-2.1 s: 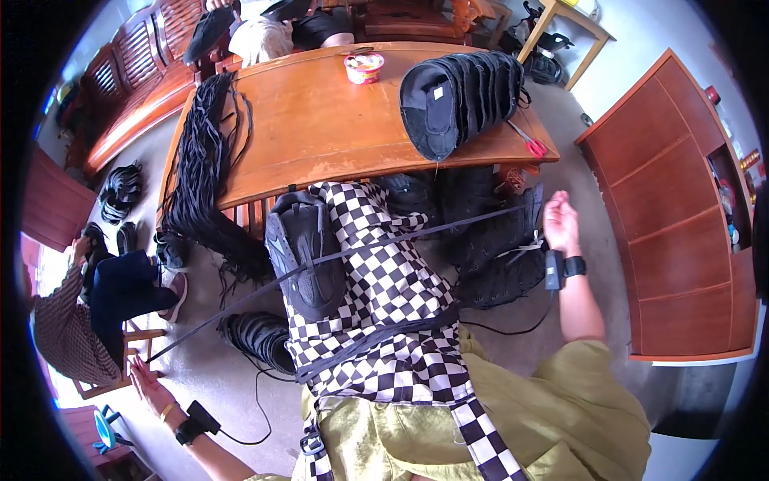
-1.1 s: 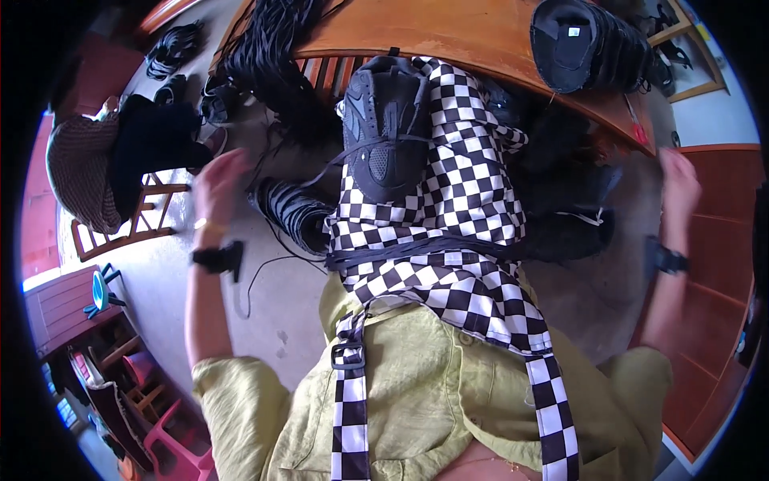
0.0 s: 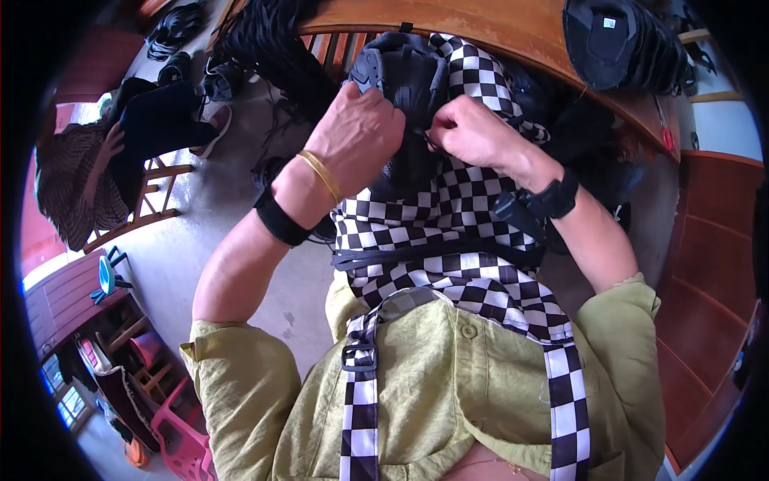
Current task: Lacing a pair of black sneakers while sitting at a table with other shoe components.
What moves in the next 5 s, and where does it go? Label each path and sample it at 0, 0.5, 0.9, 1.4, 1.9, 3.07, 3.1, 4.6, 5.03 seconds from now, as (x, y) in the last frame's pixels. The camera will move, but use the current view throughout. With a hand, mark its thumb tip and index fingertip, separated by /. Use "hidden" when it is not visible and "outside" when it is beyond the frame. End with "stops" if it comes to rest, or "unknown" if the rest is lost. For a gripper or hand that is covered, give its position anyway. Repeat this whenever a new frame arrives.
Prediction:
black shoelace: (416, 131) (402, 126) (403, 127) (397, 130) (414, 129) (389, 125) (390, 124) (410, 106) (430, 90)
left hand: (371, 141)/(383, 130) (370, 123)/(390, 100) (369, 137)/(378, 113) (372, 139)/(375, 116) (416, 124)/(418, 107) (411, 91)/(416, 82) (411, 91)/(418, 79) (406, 164)/(365, 114) (416, 155)/(378, 107)
right hand: (430, 137)/(435, 145) (439, 125)/(432, 119) (430, 135)/(430, 123) (406, 118)/(395, 117) (436, 143)/(436, 120) (426, 126)/(436, 112) (423, 119)/(434, 107) outside outside

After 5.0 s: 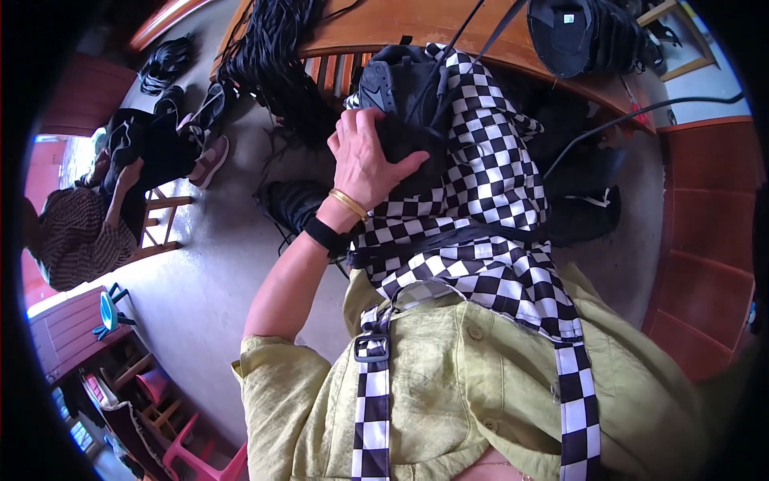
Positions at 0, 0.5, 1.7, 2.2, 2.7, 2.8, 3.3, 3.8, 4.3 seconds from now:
black shoelace: (427, 96) (431, 96) (430, 93) (443, 96) (436, 94) (428, 103) (424, 103) (417, 103) (414, 104)
left hand: (418, 157)/(381, 115) (388, 134)/(380, 131) (416, 150)/(379, 116) (418, 147)/(404, 126) (423, 129)/(415, 123) (421, 133)/(413, 126) (425, 140)/(429, 129) (427, 134)/(425, 128) (415, 161)/(397, 136)
right hand: outside outside outside outside (474, 83)/(464, 66) (447, 111)/(434, 94) (436, 106)/(425, 102) (428, 102)/(427, 92) (437, 79)/(431, 72)

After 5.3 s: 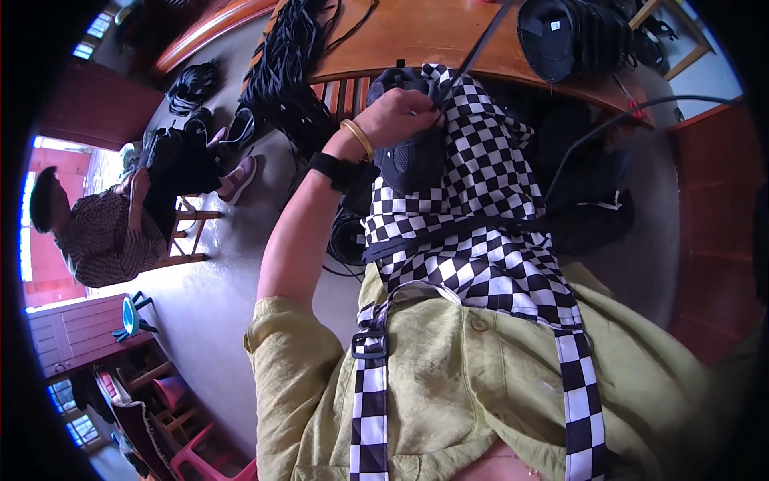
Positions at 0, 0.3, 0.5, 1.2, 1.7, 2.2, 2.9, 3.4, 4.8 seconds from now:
black shoelace: (440, 102) (419, 120) (402, 129) (398, 142) (417, 150) (400, 141) (405, 138) (406, 135) (403, 142)
left hand: (430, 113)/(434, 110) (346, 89)/(363, 98) (297, 98)/(311, 102) (186, 193)/(191, 193) (149, 277)/(152, 270) (214, 196)/(215, 185) (388, 139)/(387, 136) stops
right hand: outside outside (583, 21)/(575, 21) (440, 129)/(444, 135) (441, 126)/(436, 120) (437, 136)/(439, 127) (431, 127)/(438, 129) (423, 123)/(417, 115) (404, 6)/outside

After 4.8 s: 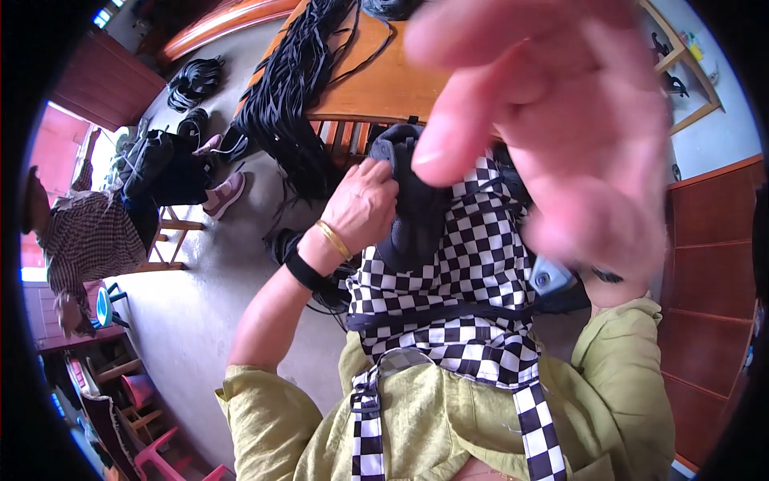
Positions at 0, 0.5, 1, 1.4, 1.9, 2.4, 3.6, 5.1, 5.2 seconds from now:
black shoelace: (406, 207) (404, 205) (413, 197) (419, 183) (420, 188) (431, 186) (420, 179) (413, 205) (412, 206)
left hand: (391, 205)/(389, 200) (384, 206)/(386, 190) (405, 172)/(396, 174) (413, 171)/(411, 160) (420, 218)/(395, 171) (423, 228)/(386, 181) (387, 197)/(387, 185) (395, 224)/(390, 213) (396, 222)/(393, 209)
right hand: (503, 198)/outside (416, 192)/(423, 177) (433, 146)/(430, 141) (419, 173)/(417, 156) (422, 166)/(423, 161) unknown

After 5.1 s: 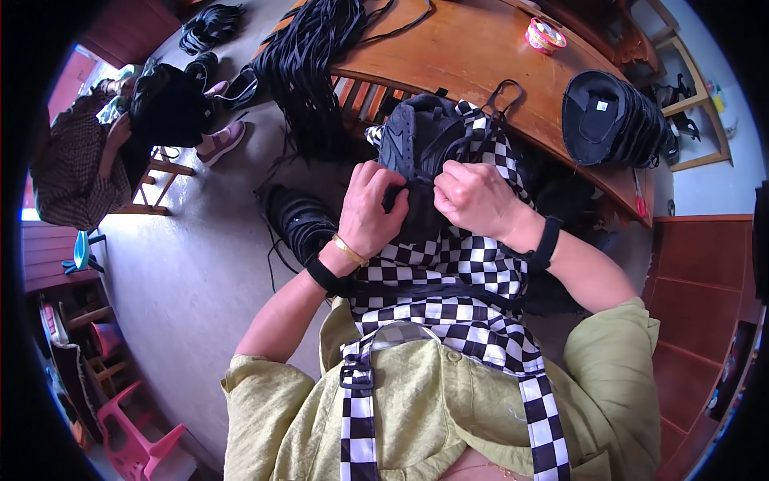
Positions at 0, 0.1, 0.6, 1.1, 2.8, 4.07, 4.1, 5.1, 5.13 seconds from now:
black sneaker upper: (419, 168) (419, 169) (424, 169) (417, 164) (437, 165) (418, 170) stops
black shoelace: (423, 178) (422, 178) (436, 154) (463, 143) (438, 156) (412, 171) (408, 172) (416, 172) (416, 173)
left hand: (400, 193)/(399, 181) (402, 192)/(402, 177) (426, 182)/(432, 172) (462, 192)/(475, 167) (360, 131)/(374, 135) (184, 161)/(190, 159) (180, 164)/(186, 161) (354, 152)/(366, 144) (368, 152)/(379, 144)
right hand: (439, 194)/(449, 193) (441, 193)/(449, 194) (454, 153)/(460, 149) (498, 82)/(507, 76) (738, 196)/(736, 188) (467, 172)/(471, 169) (465, 175)/(469, 172) (462, 175)/(456, 165) (464, 173)/(456, 161)

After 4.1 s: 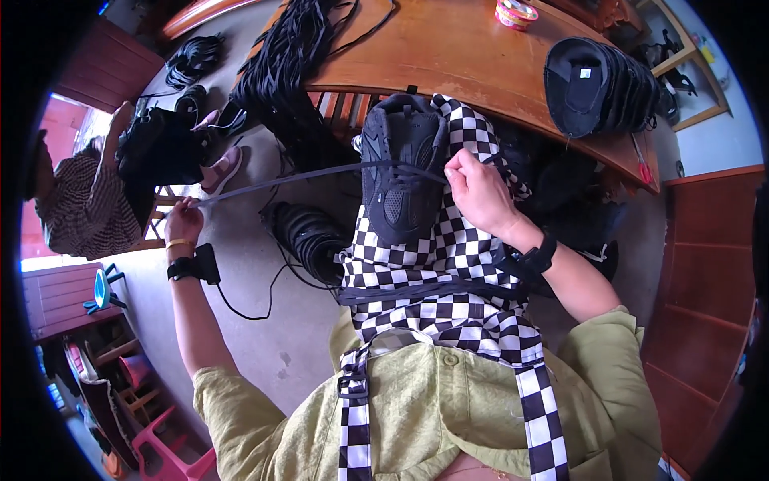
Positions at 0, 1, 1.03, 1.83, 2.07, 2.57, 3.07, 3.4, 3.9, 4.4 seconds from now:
black shoelace: (402, 172) (405, 172) (404, 172) (406, 170) (406, 170) (406, 172) (401, 171) (401, 157) (410, 141) (429, 145)
left hand: (189, 192)/(194, 189) (341, 161)/(353, 151) (355, 159)/(366, 149) (375, 161)/(375, 158) (380, 163)/(379, 163) (388, 166)/(387, 158) (383, 167)/(376, 159) (398, 115)/(399, 118) (419, 154)/(404, 132) (415, 182)/(413, 166)
right hand: (454, 167)/(459, 164) (450, 169)/(443, 159) (451, 166)/(441, 156) (444, 173)/(444, 160) (444, 174)/(444, 161) (444, 177)/(443, 165) (441, 170)/(439, 165) (423, 138)/(425, 144) (409, 132)/(410, 128) outside

